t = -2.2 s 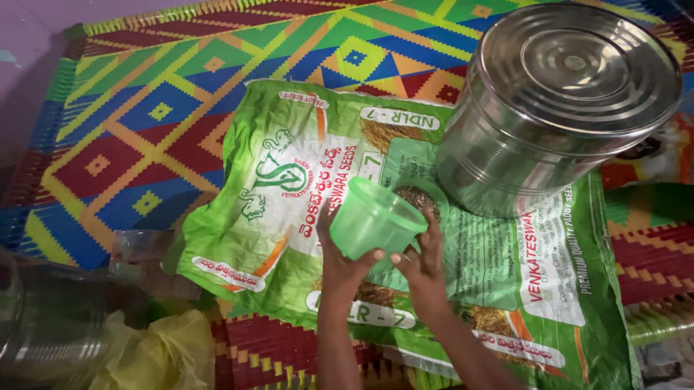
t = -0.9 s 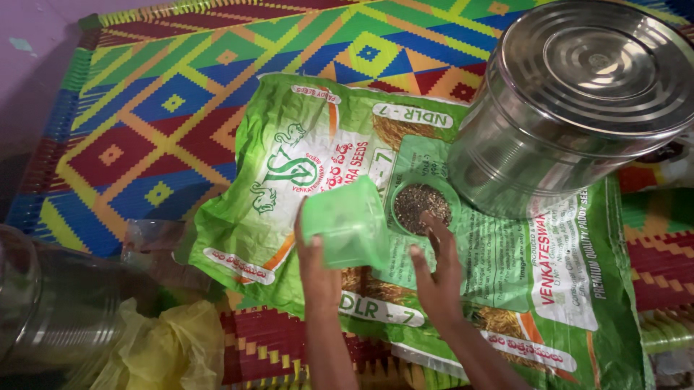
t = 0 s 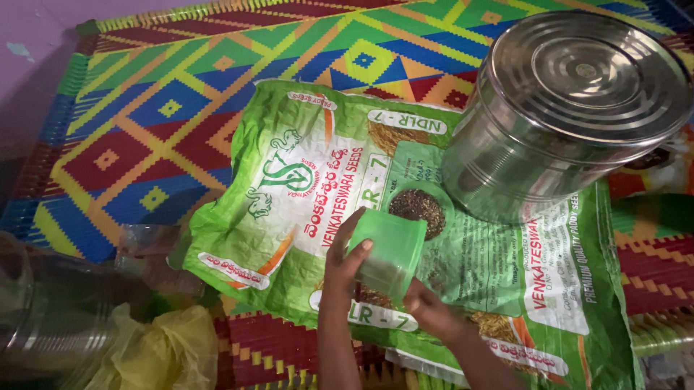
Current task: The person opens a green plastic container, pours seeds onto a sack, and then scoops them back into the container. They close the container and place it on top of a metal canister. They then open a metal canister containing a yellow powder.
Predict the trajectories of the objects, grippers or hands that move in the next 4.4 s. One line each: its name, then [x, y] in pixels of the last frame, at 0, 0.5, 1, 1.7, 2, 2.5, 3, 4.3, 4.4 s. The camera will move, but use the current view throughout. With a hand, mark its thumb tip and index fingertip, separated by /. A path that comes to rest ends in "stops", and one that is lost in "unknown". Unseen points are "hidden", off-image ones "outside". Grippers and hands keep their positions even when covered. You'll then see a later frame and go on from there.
translucent green plastic container: [386, 252] [316, 229] [339, 238] [396, 254] [384, 245] [356, 239] [326, 238] [398, 259] [403, 261]
left hand: [372, 242]/[359, 210] [281, 240]/[273, 220] [290, 234]/[314, 218] [372, 244]/[358, 205] [360, 234]/[348, 214] [336, 243]/[317, 209] [284, 240]/[296, 217] [364, 237]/[374, 236] [370, 237]/[382, 238]
right hand: [413, 269]/[381, 266] [378, 266]/[382, 260] [374, 279]/[383, 241] [380, 294]/[374, 274] [372, 284]/[365, 263] [350, 294]/[350, 281] [356, 300]/[343, 272] [439, 246]/[445, 247] [444, 244]/[450, 241]

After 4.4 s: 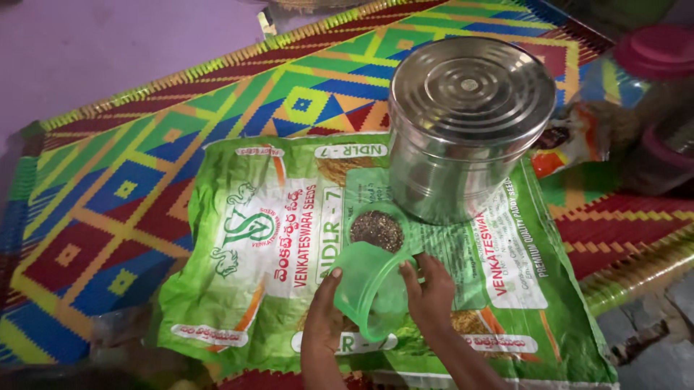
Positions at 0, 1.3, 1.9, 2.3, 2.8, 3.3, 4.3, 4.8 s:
translucent green plastic container: [372, 286] [377, 284] [366, 279] [381, 280] [374, 275] [308, 260] [355, 262] [343, 270]
left hand: [336, 271]/[351, 268] [357, 272]/[347, 255] [344, 270]/[337, 246] [363, 275]/[354, 247] [350, 282]/[338, 243] [293, 270]/[270, 252] [381, 287]/[299, 238] [331, 273]/[280, 245]
right hand: [404, 262]/[410, 257] [398, 271]/[401, 245] [368, 298]/[400, 232] [414, 259]/[407, 249] [392, 277]/[391, 262] [373, 288]/[366, 287] [398, 264]/[376, 267] [355, 319]/[349, 311]

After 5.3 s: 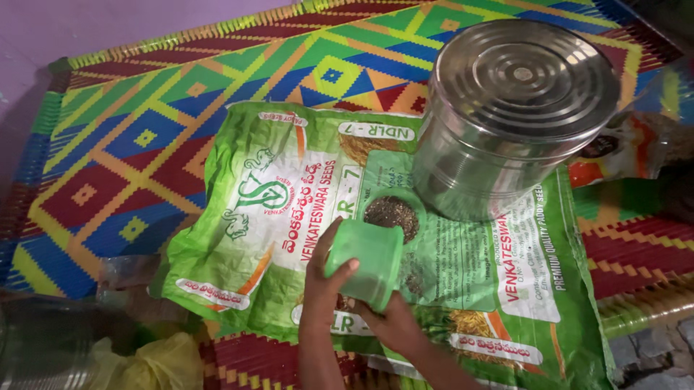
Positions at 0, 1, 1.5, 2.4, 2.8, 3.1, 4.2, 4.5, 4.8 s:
translucent green plastic container: [364, 262] [368, 258] [348, 259] [247, 270] [311, 267] [357, 262] [357, 240] [318, 227] [310, 231]
left hand: [358, 263]/[338, 221] [365, 280]/[341, 223] [346, 261]/[320, 223] [204, 303]/[222, 259] [246, 278]/[273, 243] [307, 258]/[313, 237] [329, 244]/[311, 220] [285, 254]/[283, 243] [278, 257]/[283, 250]
right hand: [354, 307]/[352, 288] [398, 267]/[377, 260] [358, 312]/[353, 300] [387, 270]/[385, 260] [376, 277]/[364, 267] [385, 271]/[381, 262] [414, 248]/[405, 241] [428, 253]/[433, 232] [426, 265]/[412, 239]

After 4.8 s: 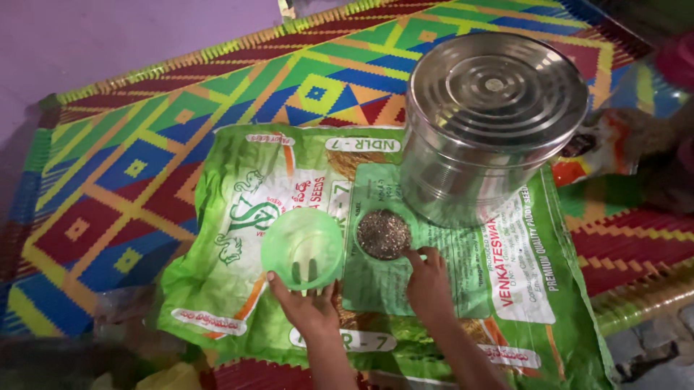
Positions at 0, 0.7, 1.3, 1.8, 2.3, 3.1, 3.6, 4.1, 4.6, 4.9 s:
translucent green plastic container: [303, 249] [304, 252] [314, 251] [317, 249] [320, 248] [324, 231] [335, 223] stops
round green plastic lid: [386, 232] [386, 232] [386, 232] [386, 232] [386, 232] [397, 249] [396, 248] [392, 249] stops
left hand: [271, 279]/[277, 271] [276, 266]/[273, 261] [288, 264]/[275, 264] [293, 262]/[274, 263] [297, 259]/[275, 261] [312, 260]/[289, 255] [360, 269]/[364, 272] [367, 283]/[358, 269] stops
right hand: [420, 275]/[404, 250] [412, 280]/[395, 265] [406, 262]/[388, 240] [416, 267]/[396, 258] [433, 248]/[437, 248] [433, 253]/[434, 253] [397, 256]/[399, 241] [384, 276]/[372, 253] [427, 275]/[409, 275] [420, 274]/[397, 261]

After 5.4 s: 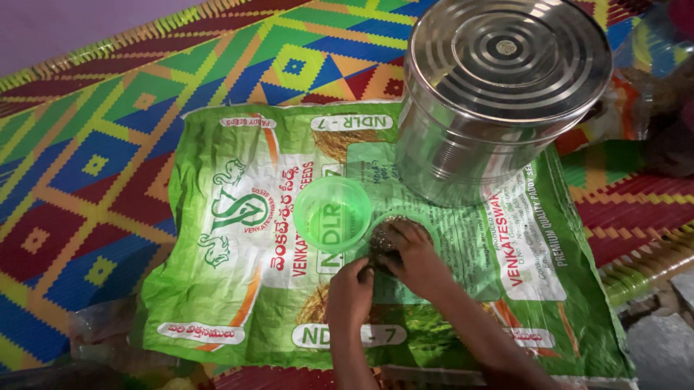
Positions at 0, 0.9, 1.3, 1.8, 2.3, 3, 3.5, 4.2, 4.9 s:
round green plastic lid: [399, 243] [398, 243] [403, 246] [419, 242] [408, 247] [416, 247] [412, 249] stops
left hand: [369, 269]/[363, 258] [379, 273]/[354, 243] [387, 281]/[363, 245] [396, 274]/[376, 235] [385, 277]/[365, 248] [388, 277]/[378, 241] [382, 278]/[370, 248] stops
right hand: [389, 265]/[385, 229] [401, 257]/[390, 247] [440, 231]/[437, 217] [460, 232]/[459, 224] [437, 230]/[435, 219] [400, 249]/[397, 236] [428, 257]/[414, 251] [449, 269]/[429, 269] [395, 255]/[396, 232]

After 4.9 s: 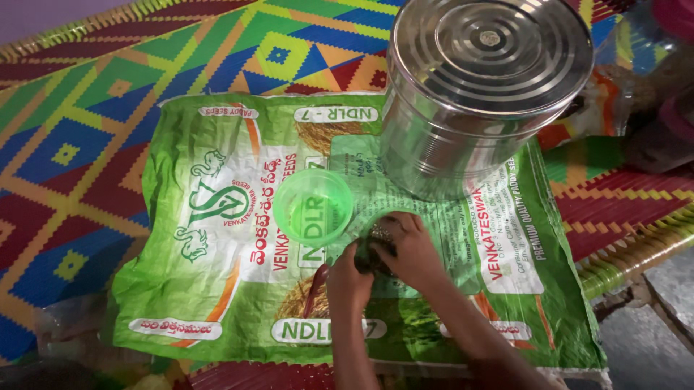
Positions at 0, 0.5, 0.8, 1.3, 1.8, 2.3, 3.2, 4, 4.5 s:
round green plastic lid: [394, 241] [396, 242] [398, 241] [397, 242] [407, 235] [388, 224] [306, 193] [288, 208] [429, 231]
left hand: [367, 272]/[354, 242] [368, 269]/[358, 240] [364, 276]/[358, 242] [369, 270]/[355, 243] [386, 267]/[367, 231] [347, 249]/[335, 219] [294, 248]/[283, 235] [293, 246]/[285, 233] [316, 264]/[303, 256]
right hand: [379, 248]/[380, 224] [411, 259]/[400, 248] [417, 262]/[394, 259] [423, 241]/[406, 233] [441, 225]/[441, 219] [433, 229]/[434, 214] [343, 187]/[346, 164] [325, 231]/[298, 208] [455, 253]/[459, 247]

